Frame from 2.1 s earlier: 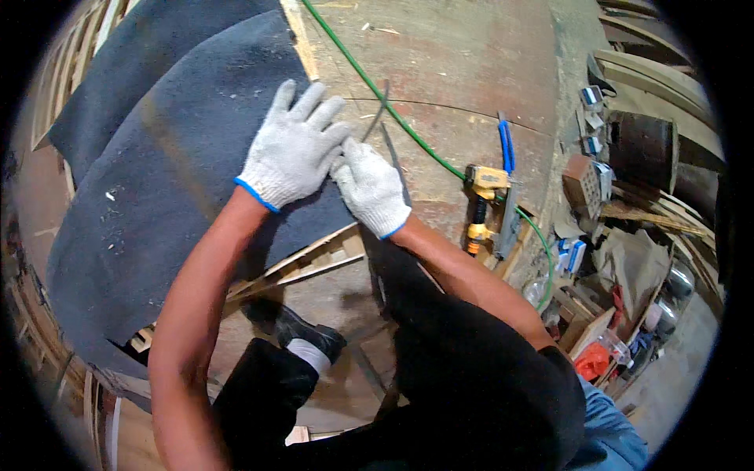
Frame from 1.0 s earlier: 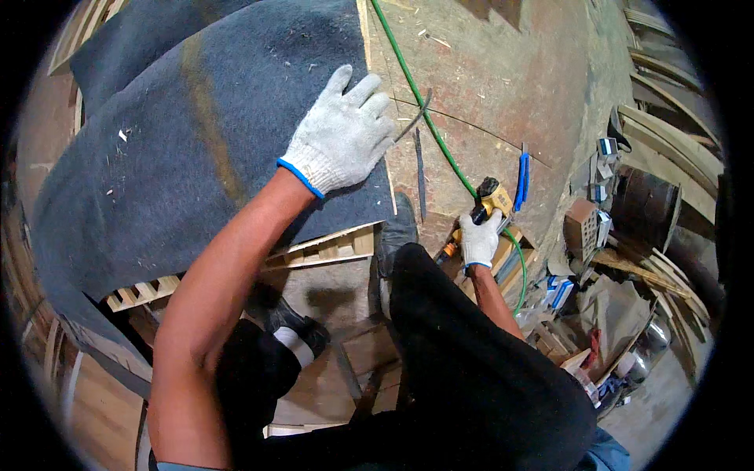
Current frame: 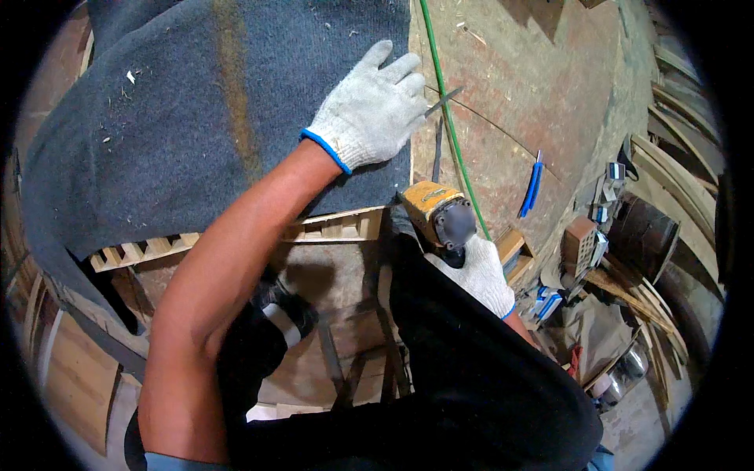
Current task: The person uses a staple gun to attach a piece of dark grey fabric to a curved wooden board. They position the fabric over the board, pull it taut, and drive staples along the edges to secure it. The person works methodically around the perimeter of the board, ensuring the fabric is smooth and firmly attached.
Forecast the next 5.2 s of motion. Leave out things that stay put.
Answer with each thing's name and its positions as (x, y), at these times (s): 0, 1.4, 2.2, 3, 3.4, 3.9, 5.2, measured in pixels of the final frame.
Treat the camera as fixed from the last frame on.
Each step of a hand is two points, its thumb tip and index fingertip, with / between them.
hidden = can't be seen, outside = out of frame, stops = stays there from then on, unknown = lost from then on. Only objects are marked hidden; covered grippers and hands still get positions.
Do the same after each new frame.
yellow pneumatic staple gun: (437, 220) (483, 187) (432, 205) (396, 167) (329, 200) (331, 185) (325, 184)
dark grey fabric sheet: (194, 100) (168, 119) (214, 83) (153, 115) (171, 101) (127, 142) (139, 146)
left hand: (421, 117)/(414, 106) (76, 231)/(89, 226) (95, 251)/(101, 236) (165, 280)/(172, 271) (162, 261)/(173, 246) (135, 292)/(127, 287) (103, 230)/(110, 211)
right hand: (429, 254)/(435, 236) (479, 222)/(496, 208) (440, 229)/(442, 220) (441, 206)/(441, 188) (377, 225)/(384, 214) (375, 205)/(380, 195) (371, 210)/(378, 198)

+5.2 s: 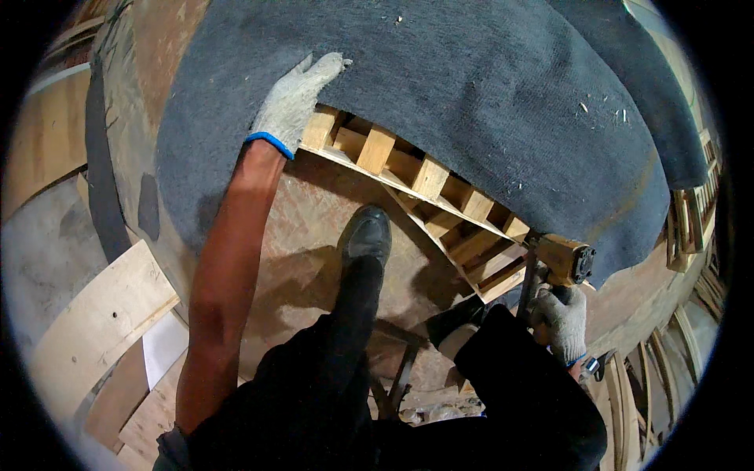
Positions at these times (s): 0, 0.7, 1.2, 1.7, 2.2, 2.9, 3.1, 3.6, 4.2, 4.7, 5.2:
yellow pneumatic staple gun: (558, 268) (573, 287) (570, 253) (572, 249) (594, 183) (602, 162) (601, 162) (602, 164) (602, 163) (600, 170) (362, 148)
dark grey fabric sheet: (471, 82) (468, 120) (464, 110) (474, 104) (452, 105) (441, 93) (441, 92) (441, 98) (439, 99) (439, 94) (443, 70)
green air hose: hidden hidden (538, 331) (557, 349) (561, 320) (548, 297) (547, 299) (546, 300) (547, 298) (527, 294) (446, 309)
left hand: (332, 62)/(336, 55) (283, 110)/(284, 101) (291, 103)/(295, 97) (276, 111)/(277, 104) (270, 117)/(271, 106) (304, 122)/(298, 114) (306, 121)/(298, 114) (316, 112)/(290, 138) (303, 120)/(304, 112) (317, 116)/(327, 114) (327, 118)/(332, 118)
right hand: (542, 293)/(543, 288) (548, 312)/(546, 306) (563, 263)/(556, 260) (565, 265)/(558, 266) (603, 192)/(593, 184) (608, 170)/(593, 161) (607, 169)/(599, 166) (608, 172)/(601, 172) (609, 170)/(594, 162) (589, 202)/(581, 194) (357, 198)/(369, 189)

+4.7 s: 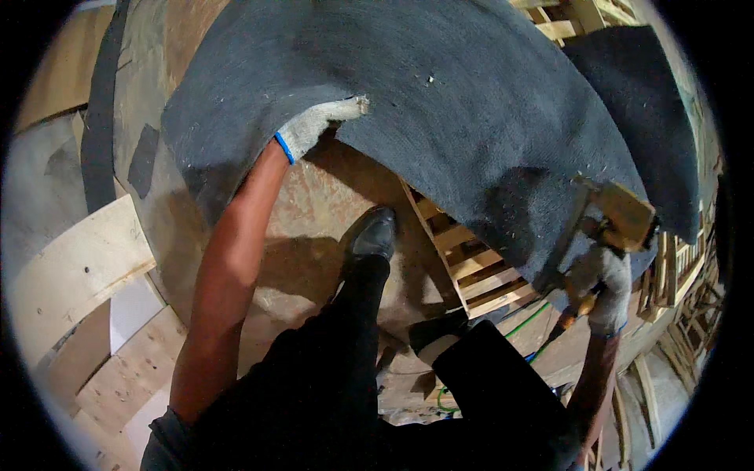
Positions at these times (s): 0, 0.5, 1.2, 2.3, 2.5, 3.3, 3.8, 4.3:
yellow pneumatic staple gun: (613, 228) (418, 157) (529, 127) (597, 147) (594, 149) (581, 179) (563, 210) (605, 203)
dark grey fabric sheet: (483, 118) (495, 97) (462, 92) (500, 93) (499, 92) (477, 127) (495, 131) (508, 136)
green air hose: (527, 323) (477, 331) (521, 318) (548, 311) (544, 306) (544, 331) (544, 341) (554, 338)
left hand: (358, 106)/(365, 105) (365, 110)/(368, 111) (359, 123)/(367, 104) (444, 36)/(448, 12) (382, 149)/(383, 117) (331, 206)/(340, 186) (462, 212)/(485, 176) (486, 137)/(501, 95)
right hand: (598, 254)/(591, 245) (403, 207)/(412, 199) (526, 150)/(521, 158) (599, 149)/(582, 154) (595, 152)/(574, 151) (579, 193)/(561, 192) (562, 223)/(547, 222) (607, 210)/(587, 213)

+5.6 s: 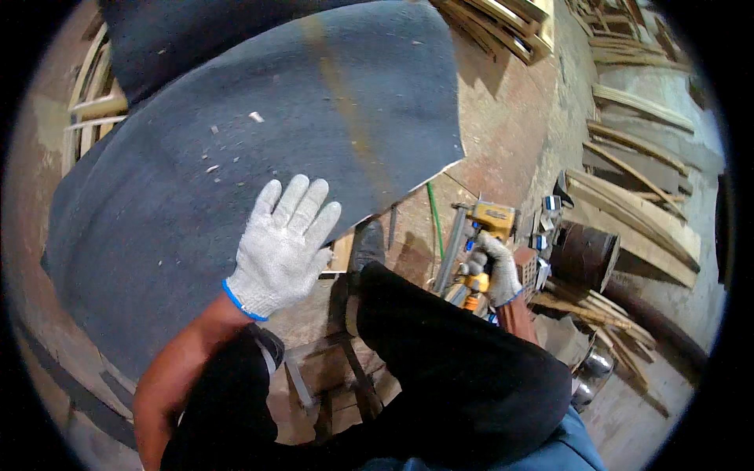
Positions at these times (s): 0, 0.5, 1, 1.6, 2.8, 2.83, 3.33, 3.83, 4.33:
yellow pneumatic staple gun: (483, 232) (468, 218) (481, 203) (490, 191) (469, 177) stops
dark grey fabric sheet: (236, 130) (288, 94) (279, 73) (258, 69) (270, 124) (270, 125) (267, 102) (233, 116) (213, 133)
green air hose: (436, 224) (455, 308) (451, 307) (455, 282) (467, 324) stops
left hand: (317, 256)/(328, 207) (393, 185)/(418, 158) (397, 74)/(408, 50) (390, 52)/(399, 27) (170, 98)/(156, 74) (165, 89)/(148, 69) (119, 15)/(126, 10) (103, 13)/(101, 10) (168, 191)/(152, 153)
right hand: (486, 235)/(480, 240) (457, 229)/(451, 230) (470, 216)/(463, 214) (478, 203)/(475, 207) (478, 159)/(474, 154) (476, 139)/(473, 133) (225, 209)/(211, 157) (226, 183)/(222, 132) (230, 180)/(227, 129)

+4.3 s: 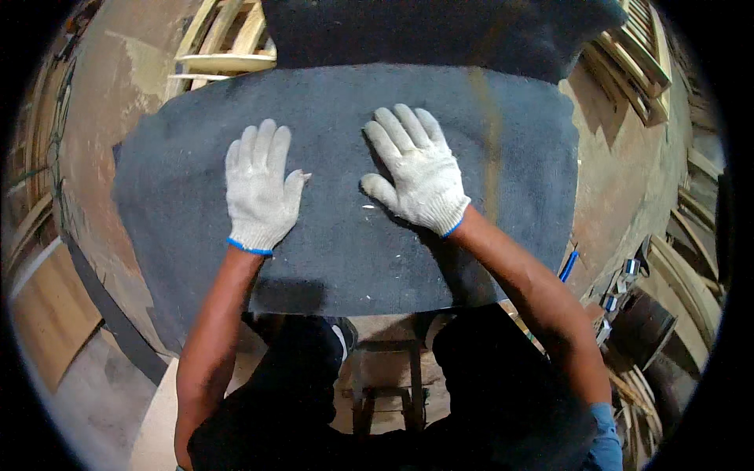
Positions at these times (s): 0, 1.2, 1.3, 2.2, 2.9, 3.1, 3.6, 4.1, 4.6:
dark grey fabric sheet: (359, 130) (402, 187) (402, 183) (430, 133) (433, 146) (440, 172) (455, 172) (481, 146) (465, 150)
left hand: (294, 174)/(285, 132) (435, 274)/(449, 245) (439, 250)/(449, 218) (449, 197)/(470, 159) (452, 176)/(466, 137) (470, 197)/(480, 158) (490, 227)/(509, 190) (517, 183)/(532, 148) (519, 166)/(526, 138)
right hand: (370, 183)/(377, 130) (499, 129)/(502, 114) (500, 117)/(501, 105) (479, 182)/(500, 148) (486, 130)/(490, 131) (492, 133)/(493, 125) (524, 140)/(530, 114) (596, 63)/(583, 53) (470, 300)/(484, 267)

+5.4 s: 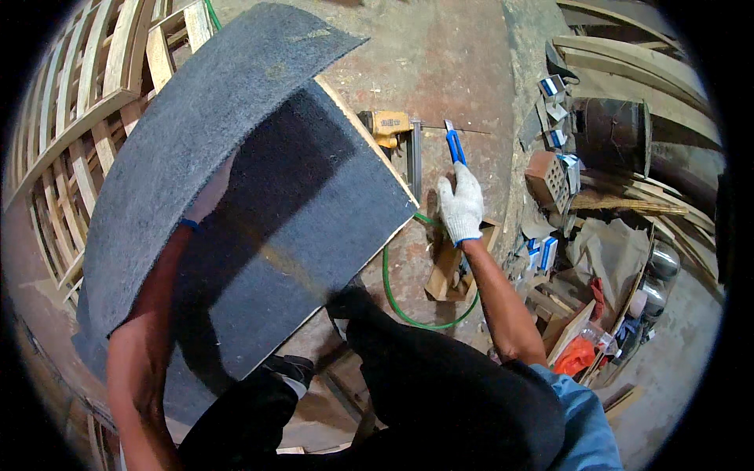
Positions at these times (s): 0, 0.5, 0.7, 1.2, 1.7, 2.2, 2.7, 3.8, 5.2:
yellow pneumatic staple gun: (392, 132) (392, 132) (392, 132) (390, 128) (421, 125) (435, 77) (359, 84) (437, 212) (434, 213)
dark grey fabric sheet: (212, 200) (215, 187) (212, 194) (205, 189) (201, 198) (200, 197) (199, 204) (196, 205) (154, 196)
green air hose: (424, 326) (422, 325) (421, 325) (418, 325) (453, 306) (480, 219) (457, 207) (466, 128) (440, 114)
left hand: (232, 149)/(227, 128) (228, 132)/(229, 116) (219, 136)/(217, 120) (210, 136)/(217, 122) (209, 138)/(217, 126) (208, 135)/(215, 124) (212, 129)/(220, 121) (211, 135)/(214, 116) (287, 176)/(280, 127)
right hand: (446, 183)/(460, 169) (448, 229)/(458, 218) (415, 178)/(418, 170) (374, 154)/(385, 158) (404, 146)/(412, 153) (435, 106)/(441, 89) (377, 113)/(381, 120) (453, 235)/(450, 223) (443, 243)/(445, 233)

